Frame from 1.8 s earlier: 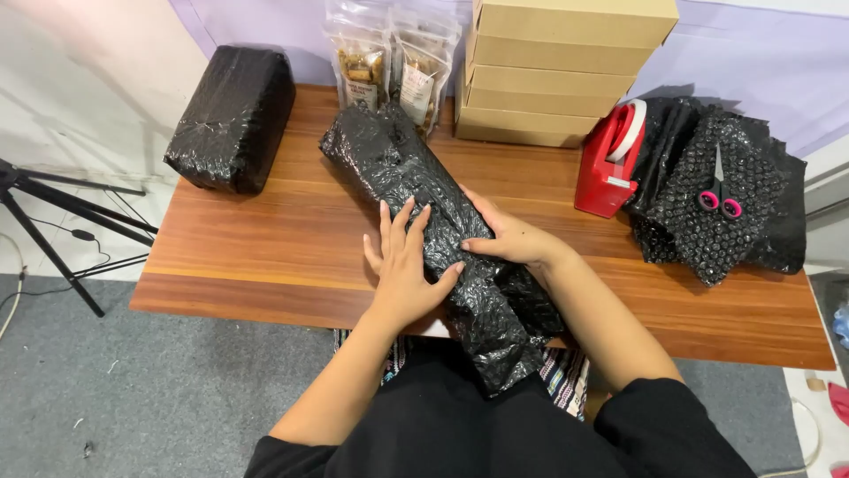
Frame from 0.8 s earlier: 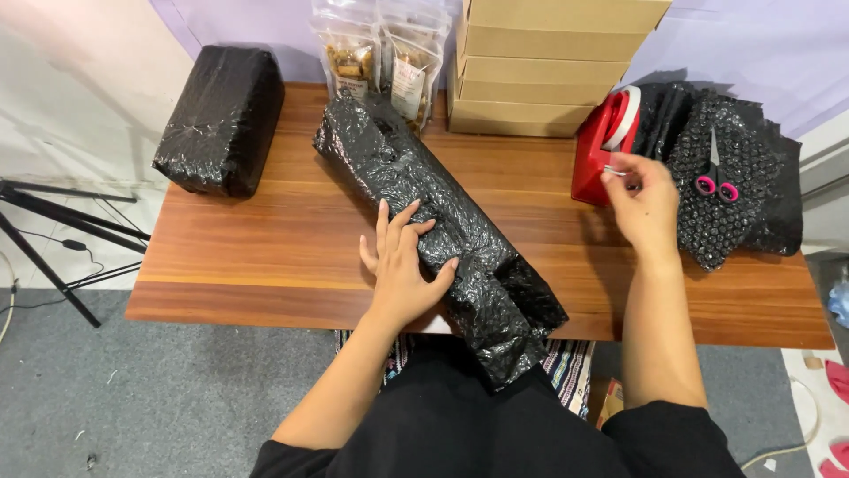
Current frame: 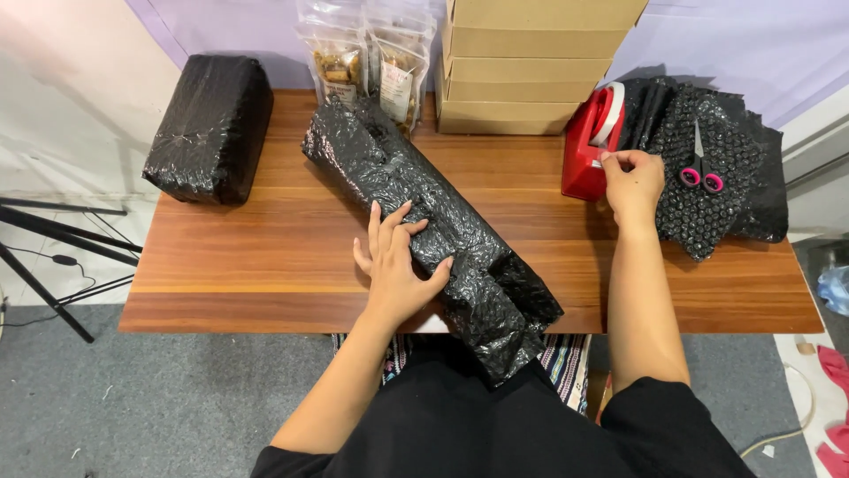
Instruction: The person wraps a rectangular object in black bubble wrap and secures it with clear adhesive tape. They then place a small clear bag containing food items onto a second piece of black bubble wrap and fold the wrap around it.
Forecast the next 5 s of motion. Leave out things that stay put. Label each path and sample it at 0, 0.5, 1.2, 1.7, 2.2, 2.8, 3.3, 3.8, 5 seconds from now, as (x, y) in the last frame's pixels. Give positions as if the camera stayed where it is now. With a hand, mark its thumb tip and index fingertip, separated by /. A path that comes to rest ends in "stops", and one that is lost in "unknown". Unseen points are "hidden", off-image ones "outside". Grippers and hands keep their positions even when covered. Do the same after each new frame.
strip of clear tape: (605, 154) (611, 149) (602, 169) (597, 177) (552, 198) (428, 189) (411, 183) (399, 186) (409, 188)
right hand: (606, 156)/(612, 158) (617, 152)/(617, 157) (601, 173)/(607, 174) (594, 180)/(599, 181) (548, 201)/(549, 192) (427, 193)/(429, 189) (420, 194)/(407, 171) (416, 200)/(392, 171) (432, 197)/(432, 160)

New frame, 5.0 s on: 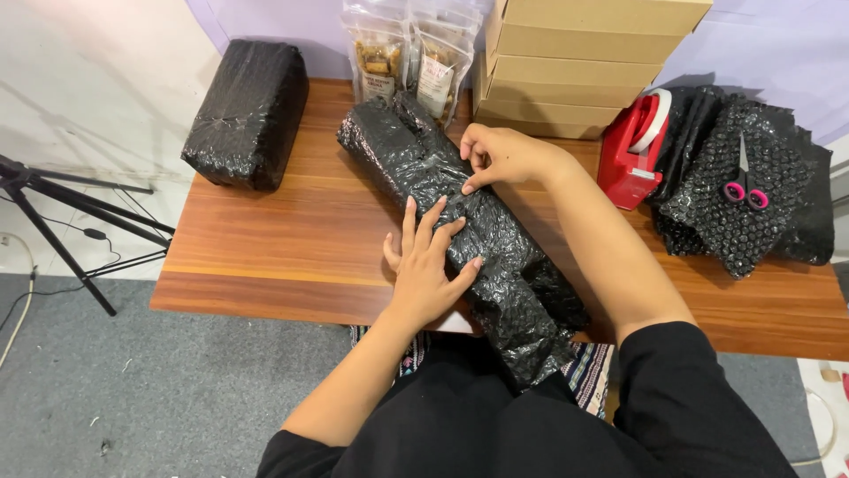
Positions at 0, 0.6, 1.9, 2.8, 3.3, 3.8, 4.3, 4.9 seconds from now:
long parcel in black bubble wrap: (458, 232) (458, 231) (445, 207) stops
strip of clear tape: hidden hidden hidden hidden hidden (646, 163) (652, 169) (643, 180)
left hand: (479, 263)/(464, 227) (460, 240)/(392, 194) (458, 227)/(463, 213) (479, 248)/(472, 233) (471, 239)/(468, 236) stops
right hand: (466, 193)/(468, 156) (481, 203)/(477, 188) (497, 234)/(490, 228) (553, 215)/(551, 209) (652, 163)/(659, 169) (643, 162)/(646, 167) (657, 168)/(656, 173) (647, 181)/(647, 185)

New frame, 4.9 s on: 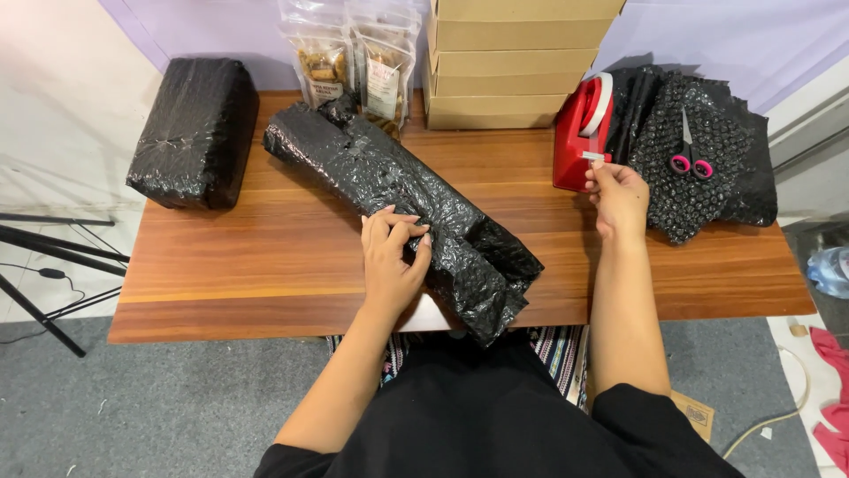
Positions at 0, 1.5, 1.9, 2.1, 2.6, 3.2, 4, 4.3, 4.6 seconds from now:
strip of clear tape: (593, 162) (453, 178) (428, 196) (427, 195) (414, 195) (412, 198) (417, 205) (427, 207) (431, 210)
right hand: (597, 162)/(598, 166) (451, 178)/(449, 171) (428, 191)/(427, 195) (433, 198)/(425, 189) (421, 205)/(410, 179) (420, 213)/(408, 184) (428, 213)/(437, 173) (439, 210)/(436, 175) (442, 208)/(438, 176)

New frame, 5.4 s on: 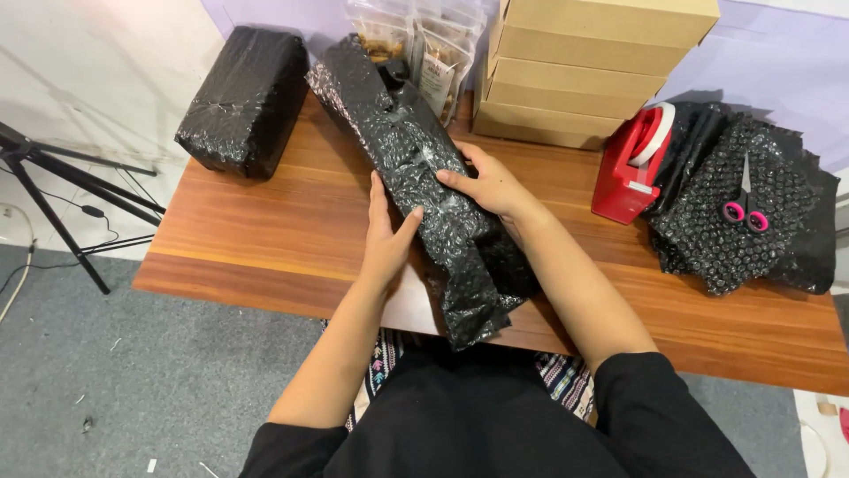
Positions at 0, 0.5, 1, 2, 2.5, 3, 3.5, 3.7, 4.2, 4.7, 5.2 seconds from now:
left hand: (421, 211)/(376, 171) (450, 261)/(410, 210) (471, 291)/(453, 274) (450, 312)/(432, 303) (441, 307)/(420, 308) (445, 310)/(422, 308) (451, 313)/(428, 315) (464, 320)/(443, 314) (465, 315)/(469, 306) (461, 312)/(457, 306) (451, 271)/(432, 233)
right hand: (433, 174)/(445, 143) (487, 254)/(491, 187) (525, 238)/(533, 215) (461, 310)/(481, 305) (487, 305)/(477, 307) (485, 315)/(479, 301) (473, 307)/(476, 303) (460, 314)/(470, 310) (480, 330)/(489, 317) (479, 282)/(464, 269) (471, 277)/(456, 264)

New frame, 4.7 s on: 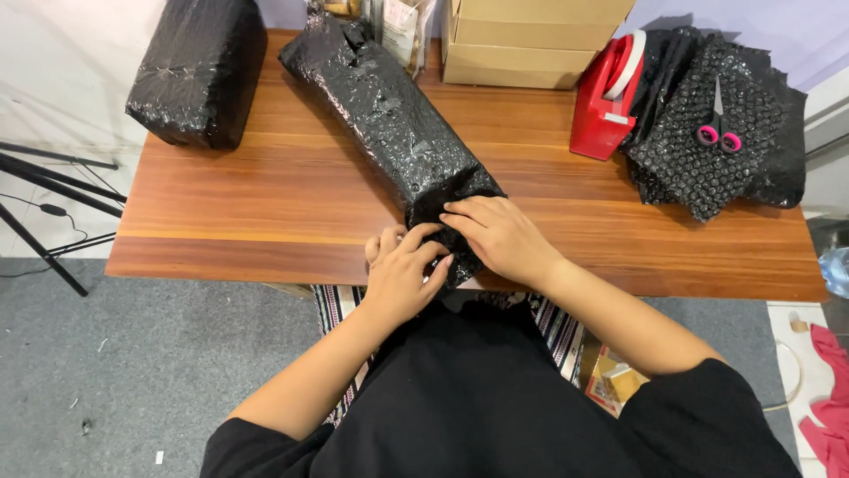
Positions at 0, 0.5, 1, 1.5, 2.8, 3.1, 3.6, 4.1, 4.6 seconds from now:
left hand: (447, 260)/(443, 256) (432, 217)/(408, 179) (432, 214)/(400, 166) (413, 224)/(384, 172) (415, 252)/(394, 240) (413, 251)/(397, 239) (416, 244)/(409, 235) (414, 244)/(421, 227) (417, 248)/(423, 226)
right hand: (462, 227)/(445, 216) (453, 224)/(437, 213) (463, 191)/(492, 137) (433, 205)/(457, 155) (435, 239)/(427, 233) (438, 249)/(426, 242) (447, 262)/(439, 257) (459, 274)/(447, 266) (452, 208)/(472, 182)

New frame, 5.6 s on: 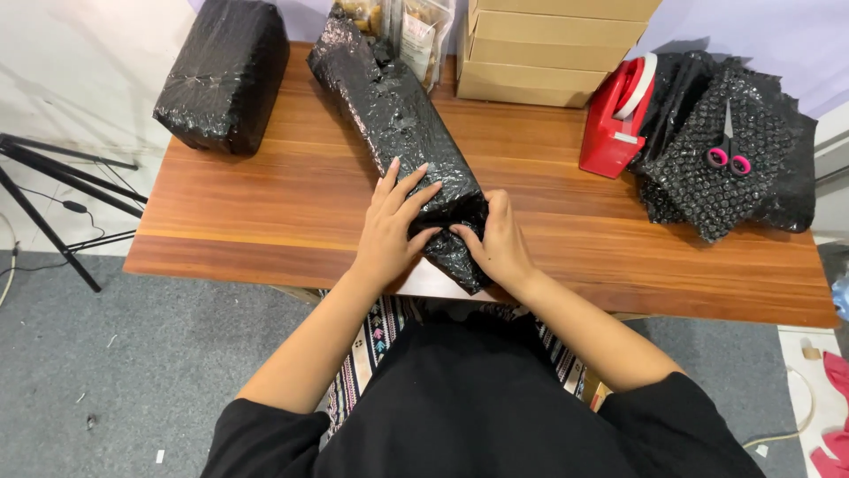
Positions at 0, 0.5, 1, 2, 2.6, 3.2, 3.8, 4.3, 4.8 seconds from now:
left hand: (438, 227)/(441, 185) (441, 228)/(440, 188) (441, 229)/(438, 186) (440, 235)/(432, 180) (439, 229)/(418, 180) (448, 255)/(450, 224) (411, 258)/(433, 230) (398, 262)/(423, 230) (403, 250)/(418, 236)
right hand: (456, 226)/(481, 199) (454, 230)/(483, 197) (456, 232)/(482, 207) (463, 223)/(460, 218) (473, 229)/(450, 231) (462, 245)/(448, 237) (467, 243)/(450, 236) (445, 246)/(439, 237) (446, 251)/(443, 231)

